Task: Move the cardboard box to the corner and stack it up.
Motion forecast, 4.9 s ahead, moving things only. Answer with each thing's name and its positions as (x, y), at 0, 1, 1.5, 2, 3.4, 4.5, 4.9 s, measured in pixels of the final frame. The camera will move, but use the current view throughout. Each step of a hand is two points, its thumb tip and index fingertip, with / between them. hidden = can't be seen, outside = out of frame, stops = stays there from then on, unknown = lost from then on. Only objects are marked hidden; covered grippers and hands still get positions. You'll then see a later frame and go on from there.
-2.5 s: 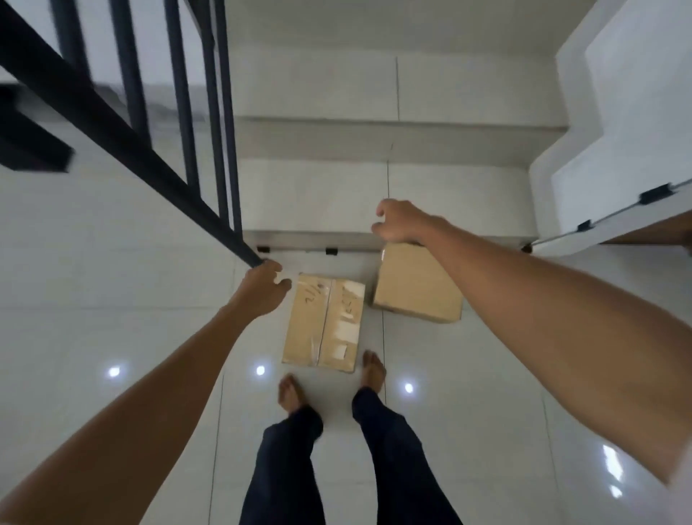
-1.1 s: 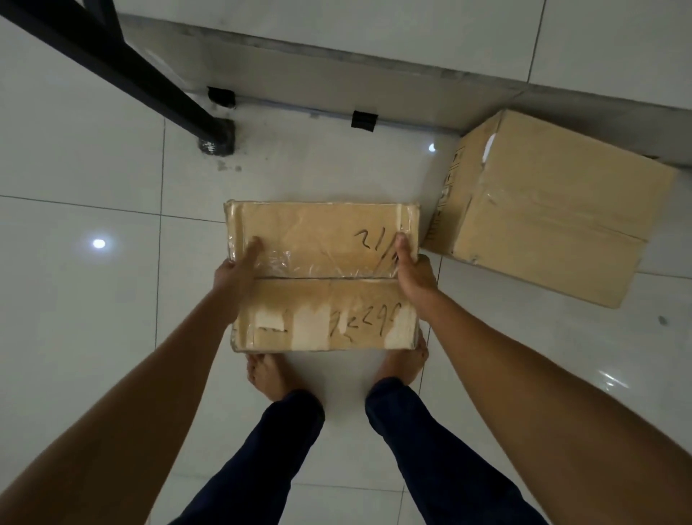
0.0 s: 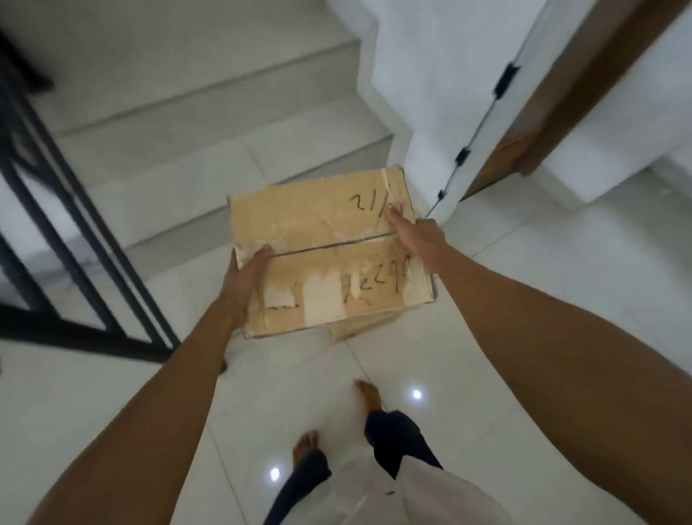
worn cardboard box with handwriting and torn tape: (330, 251) outside hidden hidden hidden hidden hidden
left hand: (271, 240)/(261, 245) outside unknown

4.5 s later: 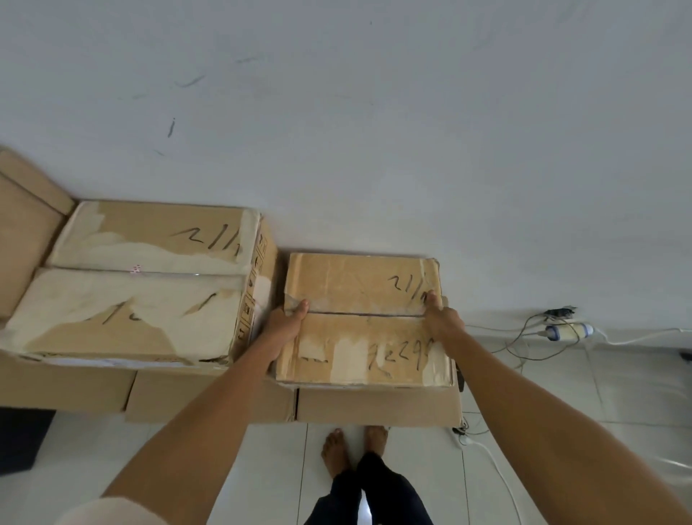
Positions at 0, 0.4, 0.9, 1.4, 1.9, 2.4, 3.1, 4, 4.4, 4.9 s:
worn cardboard box with handwriting and torn tape: (364, 319) (362, 321) (361, 321) (351, 322) (354, 322) (352, 349) (352, 349) hidden hidden hidden
left hand: (309, 297)/(291, 311) (313, 302)/(288, 298) (312, 319)/(299, 291) (295, 323)/(295, 291) (308, 327)/(303, 295) (310, 367)/(295, 324) outside unknown
right hand: (431, 291)/(430, 316) (423, 290)/(420, 320) (421, 291)/(422, 316) (409, 288)/(412, 319) (399, 291)/(428, 285) (393, 332)/(420, 295) outside unknown

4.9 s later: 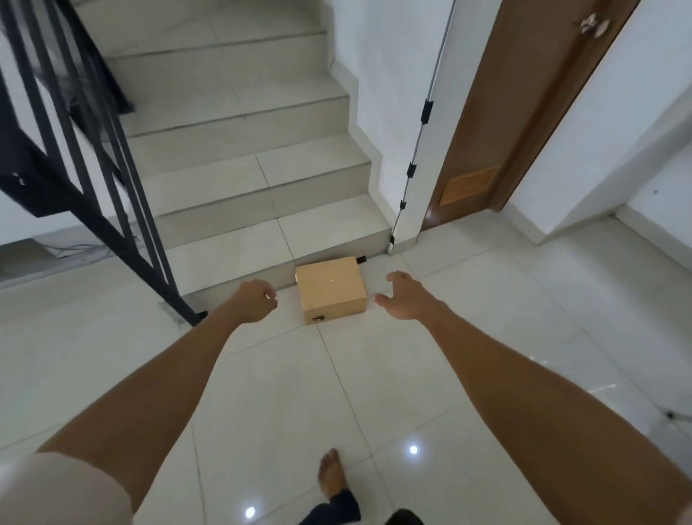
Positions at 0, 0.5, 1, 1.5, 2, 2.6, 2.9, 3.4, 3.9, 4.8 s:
plain cardboard box with clear tape: (331, 289) (331, 289) (331, 289) (331, 288) (331, 297) (354, 249) (372, 212) (410, 172) (534, 270) outside
left hand: (274, 300)/(273, 300) (294, 219)/(295, 222) (301, 245)/(299, 244) (310, 279)/(295, 283) (303, 347)/(296, 342) (324, 232)/(319, 237) (339, 184)/(333, 197) (380, 127)/(387, 136) (543, 169)/(523, 200) unknown
right hand: (374, 294)/(390, 277) (373, 221)/(386, 207) (357, 235)/(368, 233) (354, 265)/(363, 274) (355, 267)/(359, 278) (384, 225)/(394, 241) (410, 186)/(421, 205) (472, 154)/(475, 188) (680, 308)/(652, 358) unknown

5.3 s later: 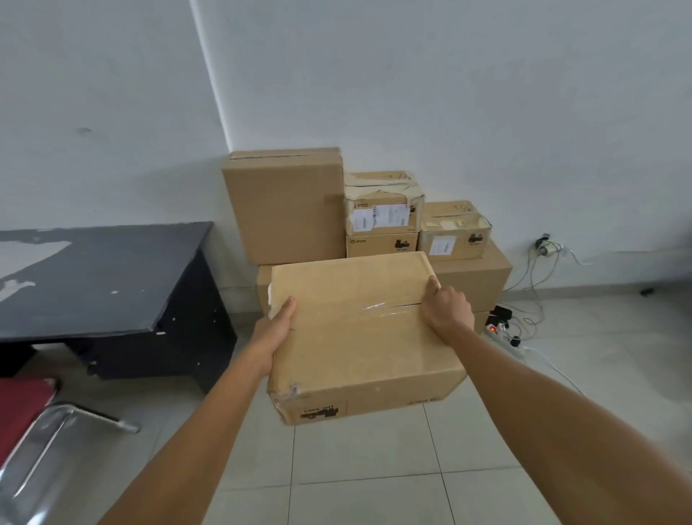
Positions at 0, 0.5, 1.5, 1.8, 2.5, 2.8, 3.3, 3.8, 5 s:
plain cardboard box with clear tape: (360, 336) (451, 281) (483, 206) (483, 197) (462, 194) (459, 189) stops
left hand: (296, 294)/(297, 317) (398, 241)/(397, 269) (453, 173)/(429, 201) (450, 176)/(430, 190) (430, 178)/(419, 193) (431, 175)/(419, 175) (428, 174)/(419, 175) (428, 175)/(414, 174) (444, 184)/(425, 181)
right hand: (436, 276)/(436, 298) (511, 238)/(503, 261) (527, 182)/(526, 199) (518, 171)/(518, 186) (486, 172)/(491, 185) (482, 171)/(487, 183) (479, 170)/(482, 183) (479, 170)/(482, 182) (473, 173)/(479, 173)

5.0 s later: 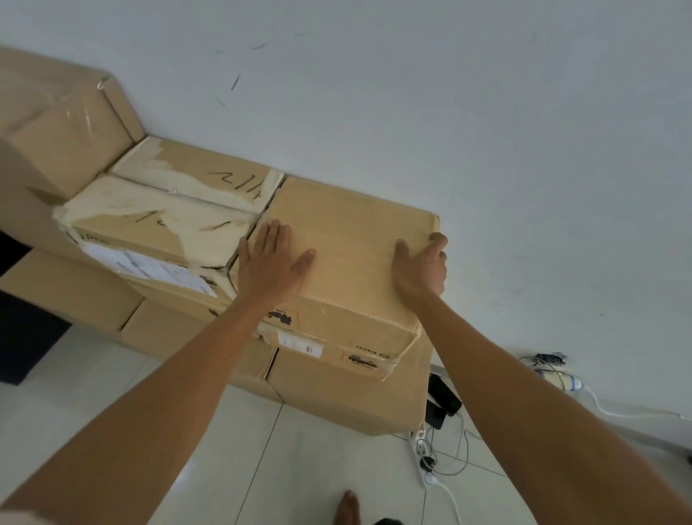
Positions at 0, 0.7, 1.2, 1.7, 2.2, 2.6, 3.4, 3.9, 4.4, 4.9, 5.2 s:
left hand: (308, 249)/(282, 222) (309, 252)/(237, 255) (296, 260)/(270, 289) (261, 299)/(279, 313) (328, 317)/(360, 334) (347, 299)/(379, 299) (330, 314)/(354, 313) (253, 258)/(247, 275) (255, 265)/(242, 273) (202, 261)/(188, 273) (143, 239)/(133, 261)
right hand: (403, 240)/(430, 238) (402, 244)/(435, 233) (402, 237)/(418, 246) (449, 243)/(422, 275) (442, 269)/(414, 311) (426, 282)/(400, 311) (437, 246)/(417, 269) (371, 227)/(382, 205) (320, 253)/(336, 223) (279, 253)/(303, 217) (179, 239)/(205, 194)

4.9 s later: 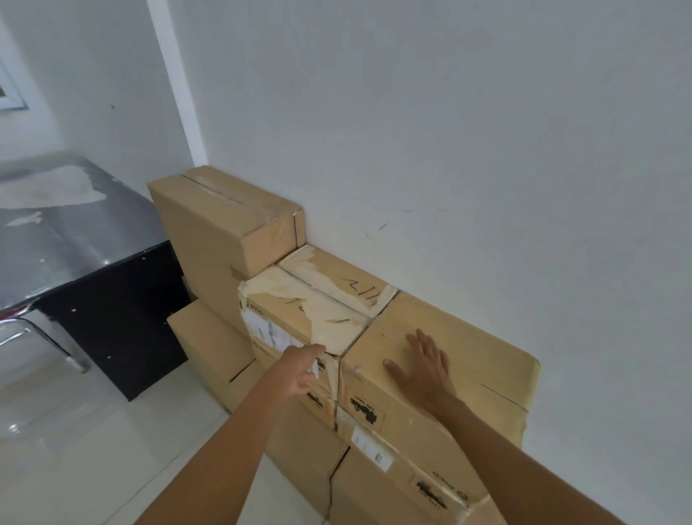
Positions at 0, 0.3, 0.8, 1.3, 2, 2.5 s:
left hand: (325, 348)/(309, 353) (291, 320)/(275, 333) (254, 283)/(241, 294) (246, 269)/(247, 289) (188, 190)/(161, 194) (188, 189)/(167, 195)
right hand: (385, 358)/(408, 332) (318, 327)/(339, 297) (295, 303)/(329, 284) (284, 268)/(319, 266) (220, 210)/(250, 200) (234, 207)/(258, 205)

